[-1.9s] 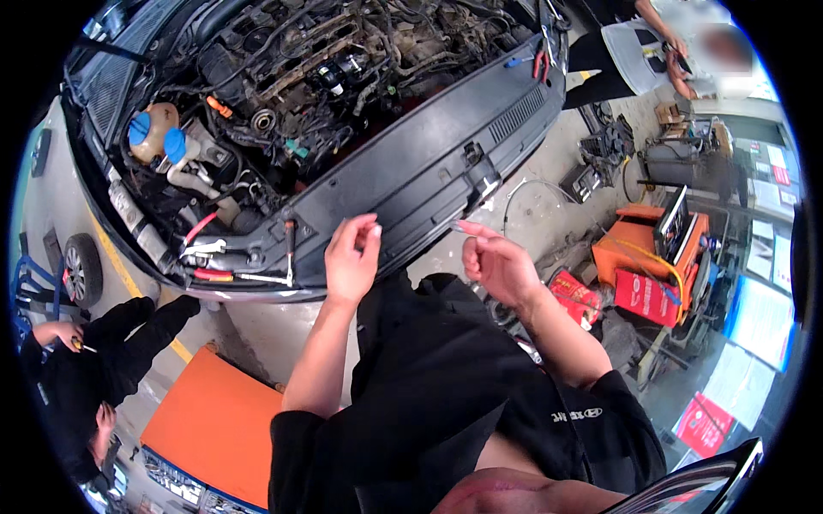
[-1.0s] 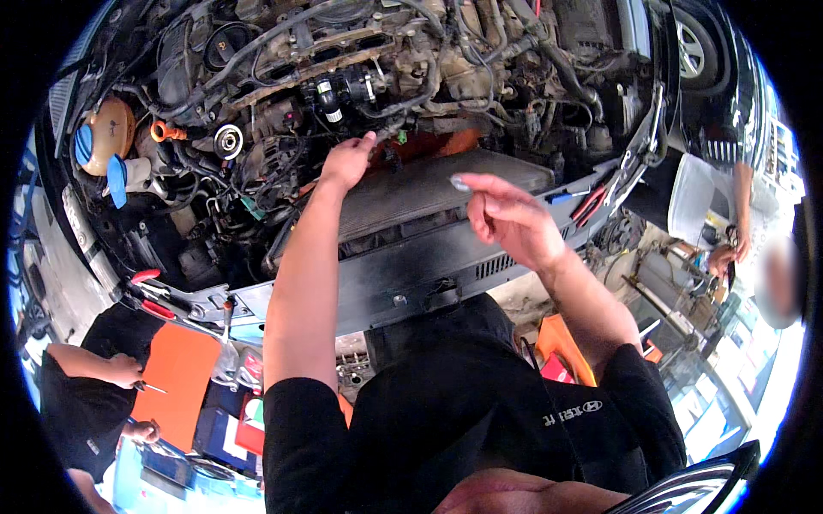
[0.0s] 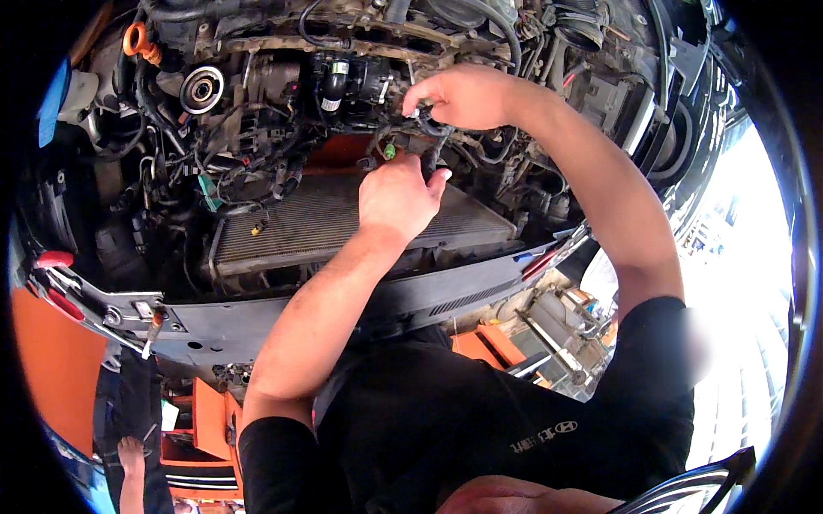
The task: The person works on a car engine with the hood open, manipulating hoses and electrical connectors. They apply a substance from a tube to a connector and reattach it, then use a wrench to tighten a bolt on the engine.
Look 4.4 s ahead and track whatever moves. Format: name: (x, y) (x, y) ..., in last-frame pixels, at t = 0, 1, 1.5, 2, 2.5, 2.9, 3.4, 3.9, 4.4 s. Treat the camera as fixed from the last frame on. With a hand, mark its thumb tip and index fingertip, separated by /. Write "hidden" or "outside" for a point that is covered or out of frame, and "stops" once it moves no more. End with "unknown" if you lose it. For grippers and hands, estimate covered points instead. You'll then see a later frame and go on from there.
right hand: (440, 111)/(410, 108) (462, 127)/(432, 108) (449, 124)/(428, 116) (455, 118)/(431, 112) (457, 155)/(419, 111) (448, 125)/(413, 115) (467, 112)/(424, 105) (460, 116)/(417, 114) (446, 106)/(413, 101)

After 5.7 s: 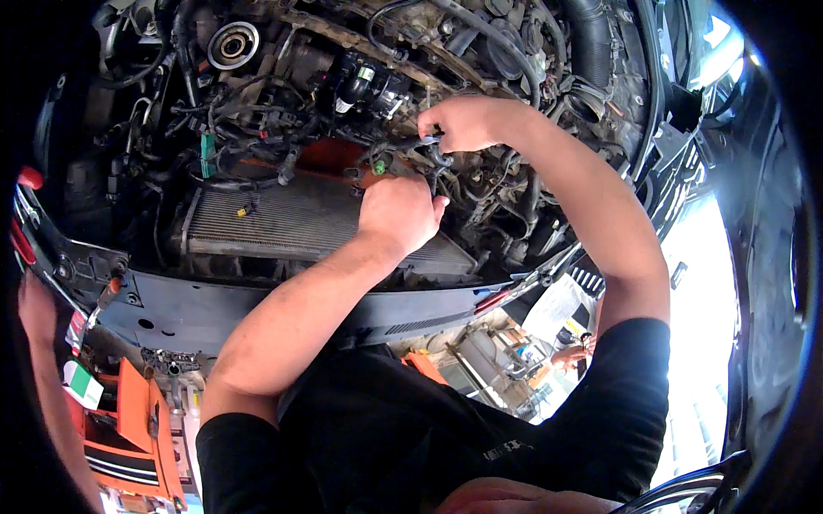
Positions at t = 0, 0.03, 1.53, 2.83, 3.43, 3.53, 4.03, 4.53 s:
left hand: (441, 200)/(412, 201) (441, 201)/(413, 203) (436, 202)/(405, 199) (426, 198)/(393, 197) (424, 196)/(392, 196) (423, 195)/(392, 195) (427, 203)/(399, 204) (438, 203)/(408, 204)
right hand: (444, 147)/(422, 132) (442, 147)/(422, 132) (457, 175)/(422, 132) (432, 183)/(424, 141) (446, 181)/(426, 144) (451, 169)/(435, 136) (425, 128)/(417, 132) (421, 133)/(424, 136)

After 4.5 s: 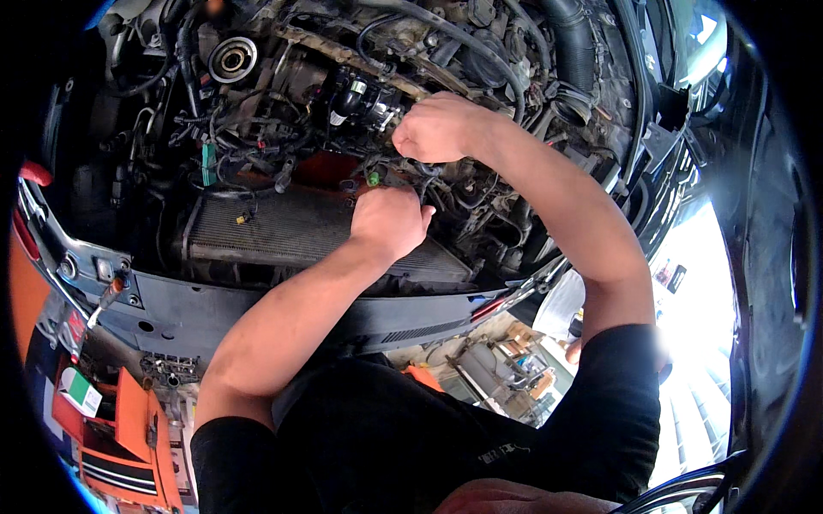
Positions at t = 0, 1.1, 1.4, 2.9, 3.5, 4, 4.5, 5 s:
left hand: (431, 212)/(402, 213) (423, 210)/(397, 212) (423, 208)/(391, 208) (420, 206)/(389, 207) (416, 206)/(389, 205) stops
right hand: (413, 144)/(416, 146) (422, 132)/(413, 149) (437, 131)/(419, 152) (435, 185)/(425, 148) (431, 190)/(418, 148) (427, 181)/(415, 149) (430, 183)/(415, 148) (442, 175)/(431, 143)

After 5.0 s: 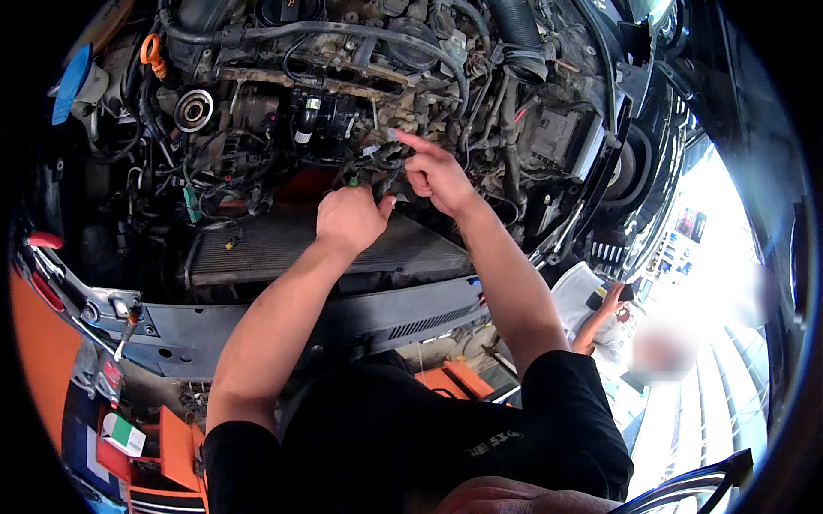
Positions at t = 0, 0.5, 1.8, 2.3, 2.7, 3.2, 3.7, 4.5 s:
black rubber hose with connector end: (388, 181) (354, 172) hidden hidden hidden hidden hidden hidden
left hand: (390, 199)/(364, 205) (346, 193)/(330, 179) (278, 373)/(275, 362) (175, 423)/(163, 417) (112, 430)/(111, 429) unknown
right hand: (411, 165)/(395, 137) (415, 230)/(408, 199) (383, 347)/(390, 305) (154, 452)/(121, 424) (86, 445)/(62, 416) unknown

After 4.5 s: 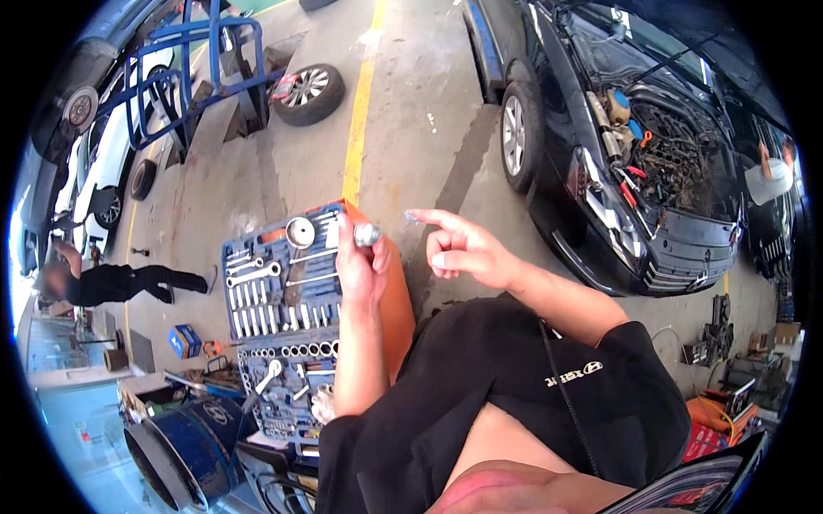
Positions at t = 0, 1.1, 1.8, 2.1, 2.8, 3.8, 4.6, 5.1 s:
silver sealant tube: (364, 235) (360, 242) (300, 283) (288, 312) hidden hidden hidden hidden
left hand: (338, 218)/(368, 233) (338, 221)/(355, 231) (288, 266)/(308, 276) (299, 298)/(309, 328) (487, 261)/(469, 270) (687, 213)/(680, 205) (667, 216)/(656, 209) (674, 221)/(663, 220)
right hand: (436, 261)/(412, 217) (444, 282)/(403, 241) (450, 254)/(400, 246) (445, 264)/(402, 260) (637, 296)/(625, 276) (741, 270)/(733, 257) (672, 193)/(665, 191) (655, 201)/(647, 202)

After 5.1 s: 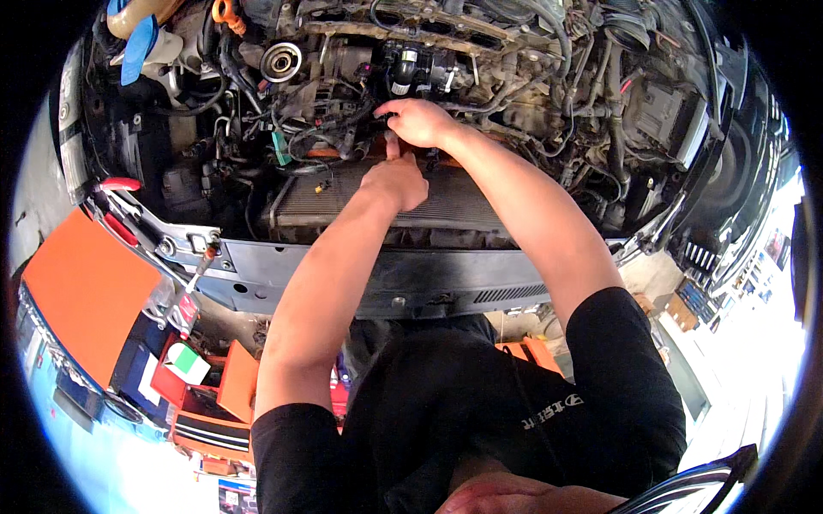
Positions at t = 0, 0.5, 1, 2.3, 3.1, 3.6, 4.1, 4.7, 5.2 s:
left hand: (420, 182)/(403, 166) (308, 218)/(305, 211) (307, 216)/(304, 217) stops
right hand: (390, 123)/(379, 117) (404, 136)/(382, 117) (397, 127)/(377, 106) (419, 118)/(384, 118) (402, 127)/(381, 110) (395, 131)/(387, 126) (398, 116)/(401, 116) (404, 130)/(391, 117) (402, 136)/(391, 116)

